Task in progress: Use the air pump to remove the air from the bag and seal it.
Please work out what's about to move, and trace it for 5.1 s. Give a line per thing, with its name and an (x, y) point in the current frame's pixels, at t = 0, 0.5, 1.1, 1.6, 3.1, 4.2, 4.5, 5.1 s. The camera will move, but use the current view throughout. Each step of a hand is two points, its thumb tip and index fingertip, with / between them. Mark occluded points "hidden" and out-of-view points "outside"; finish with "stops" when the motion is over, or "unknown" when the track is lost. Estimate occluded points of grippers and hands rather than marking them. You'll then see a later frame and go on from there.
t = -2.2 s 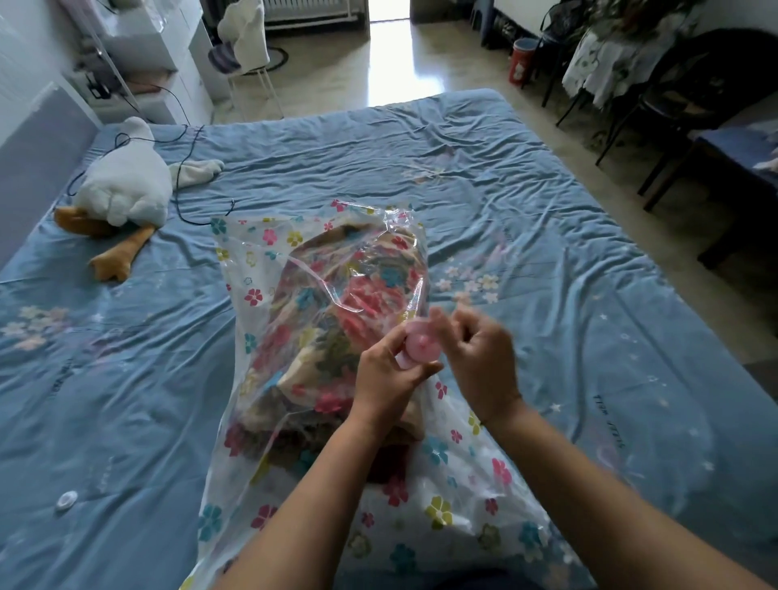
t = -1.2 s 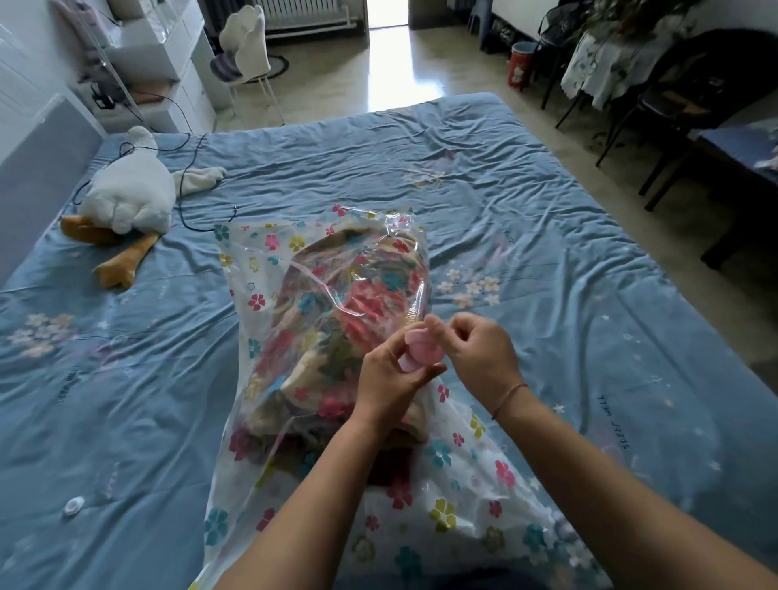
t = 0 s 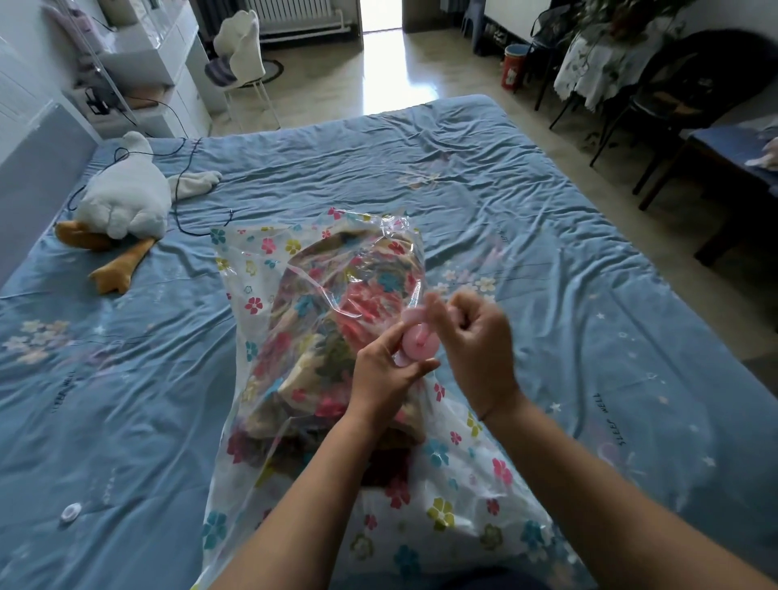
left hand: (436, 364)/(421, 326) (437, 366)/(419, 327) (443, 356)/(424, 315) (439, 354)/(417, 309) (438, 358)/(423, 314) (442, 353)/(422, 306) (442, 354)/(426, 313) (440, 352)/(422, 304)
right hand: (421, 293)/(456, 332) (414, 307)/(447, 346) (445, 259)/(452, 309) (453, 235)/(464, 294) (422, 286)/(456, 331) (474, 229)/(488, 294) (423, 289)/(451, 336) (466, 242)/(499, 299)

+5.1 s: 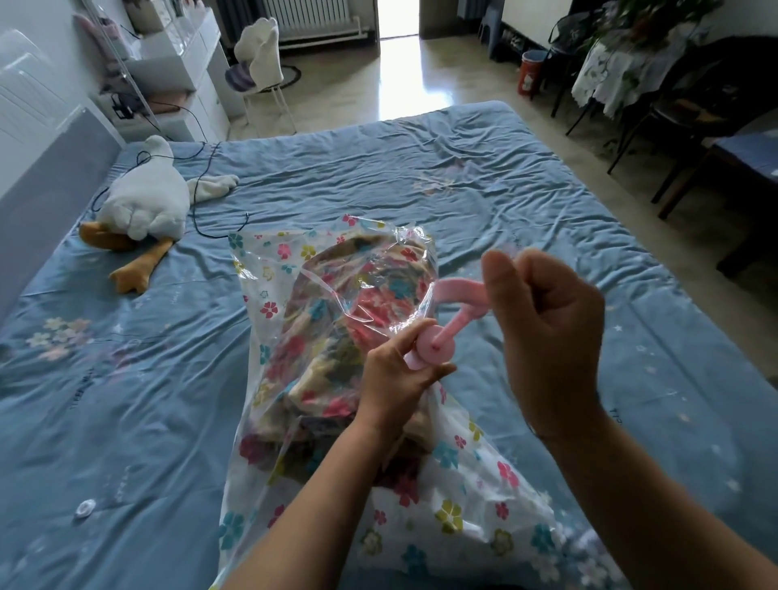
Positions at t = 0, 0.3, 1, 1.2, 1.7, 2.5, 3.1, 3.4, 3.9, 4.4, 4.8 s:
right hand: (488, 258)/(519, 316) (441, 299)/(464, 349) (444, 291)/(484, 339) (448, 298)/(479, 349) (469, 273)/(481, 322) (440, 298)/(473, 343) (479, 279)/(503, 333) (463, 259)/(468, 313) (489, 253)/(497, 309) (453, 281)/(483, 330) (468, 257)/(494, 308)

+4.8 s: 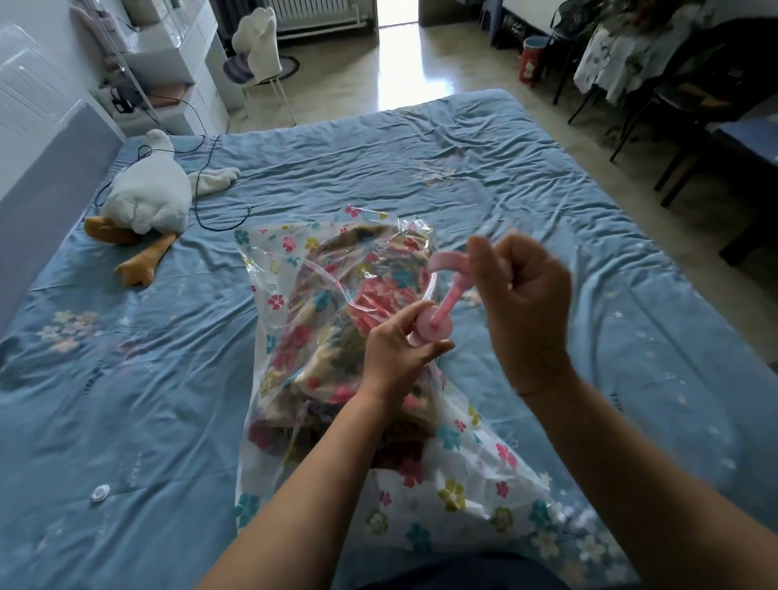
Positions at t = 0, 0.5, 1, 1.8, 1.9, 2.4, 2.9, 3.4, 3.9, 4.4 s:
pink hand air pump: (436, 317) (432, 322) (430, 332) (430, 326) (429, 329) (434, 321) stops
right hand: (468, 238)/(493, 289) (440, 277)/(461, 324) (430, 298)/(460, 341) (437, 281)/(455, 328) (432, 295)/(460, 337) (447, 268)/(476, 319) (485, 232)/(502, 294) (485, 241)/(497, 297) (465, 260)/(486, 313) (443, 283)/(475, 327)

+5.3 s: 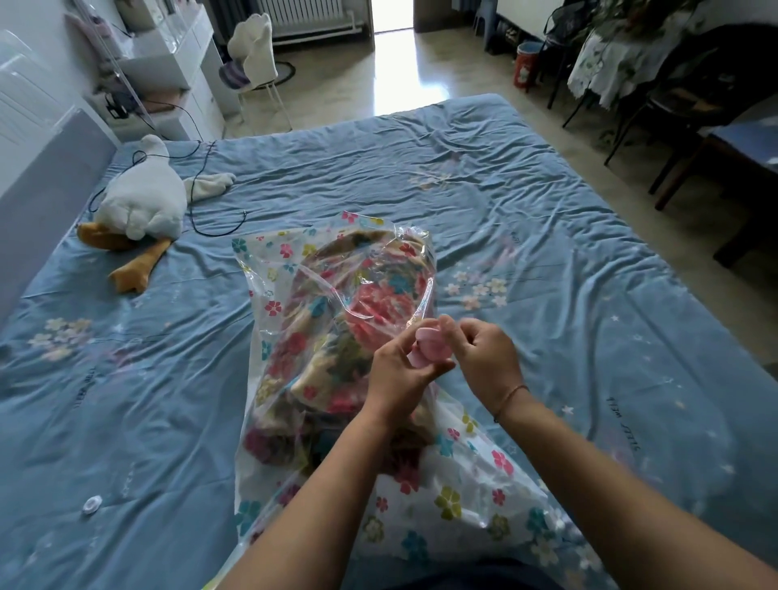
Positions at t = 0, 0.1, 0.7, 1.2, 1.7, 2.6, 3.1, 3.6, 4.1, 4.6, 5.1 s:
left hand: (455, 361)/(443, 321) (456, 355)/(439, 313) (454, 352)/(432, 308) (454, 360)/(437, 315) (454, 358)/(438, 314) (454, 360)/(438, 316) (455, 361)/(440, 319) (456, 361)/(438, 318) (453, 357)/(435, 312) stops
right hand: (436, 302)/(447, 342) (444, 281)/(459, 328) (476, 239)/(500, 294) (468, 266)/(482, 318) (441, 290)/(473, 337) (434, 296)/(465, 341) (430, 307)/(461, 348) (440, 294)/(456, 341) (449, 272)/(479, 328) (463, 253)/(491, 310) (490, 242)/(512, 305)

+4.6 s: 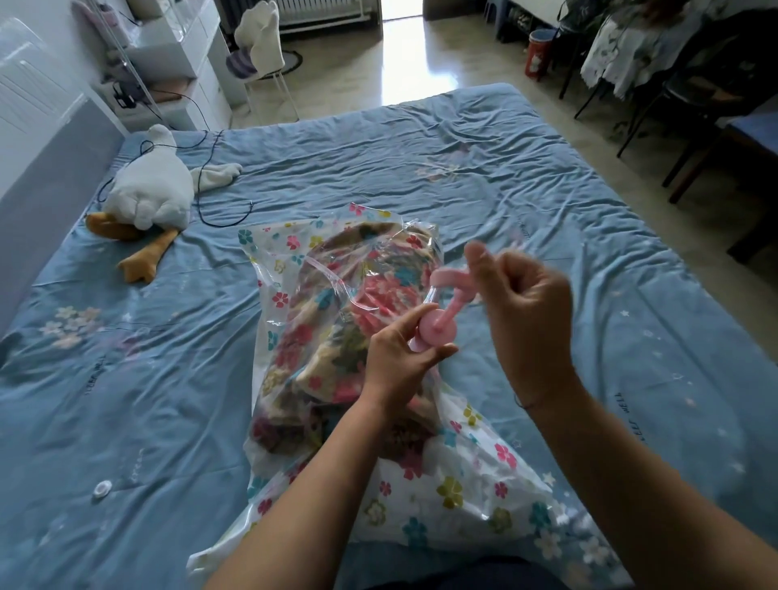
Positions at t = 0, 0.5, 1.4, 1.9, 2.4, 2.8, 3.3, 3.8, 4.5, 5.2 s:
right hand: (473, 243)/(500, 302) (501, 231)/(523, 297) (493, 230)/(518, 291) (490, 235)/(515, 294) (467, 250)/(499, 305) (477, 240)/(512, 296) (476, 254)/(502, 311) (457, 268)/(482, 320) (474, 259)/(485, 312) (459, 272)/(487, 323)

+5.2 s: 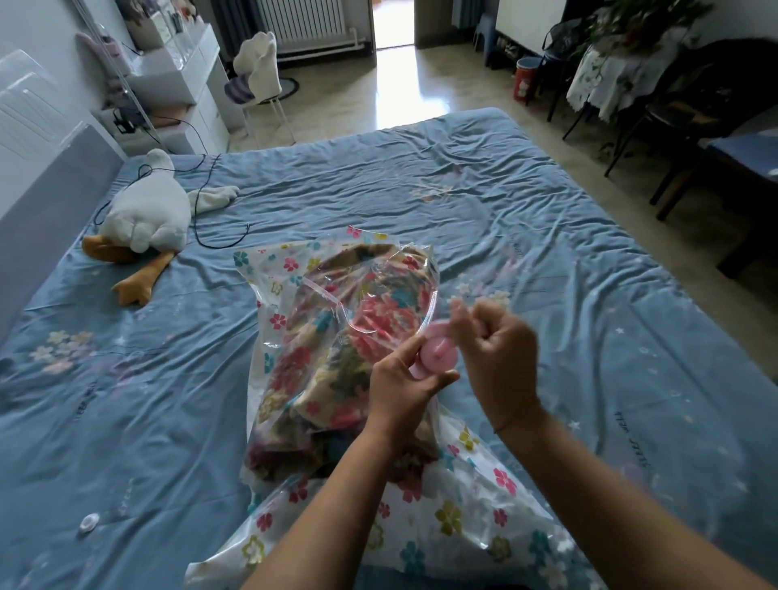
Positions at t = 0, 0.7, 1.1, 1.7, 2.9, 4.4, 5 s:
left hand: (461, 373)/(440, 329) (452, 374)/(433, 328) (450, 375)/(432, 333) (460, 372)/(435, 326) (457, 371)/(437, 334) (452, 364)/(422, 325) (454, 364)/(428, 328)
right hand: (455, 298)/(485, 348) (462, 284)/(485, 338) (434, 309)/(463, 353) (481, 257)/(494, 314) (430, 321)/(467, 363) (472, 261)/(485, 315) (444, 299)/(466, 346)

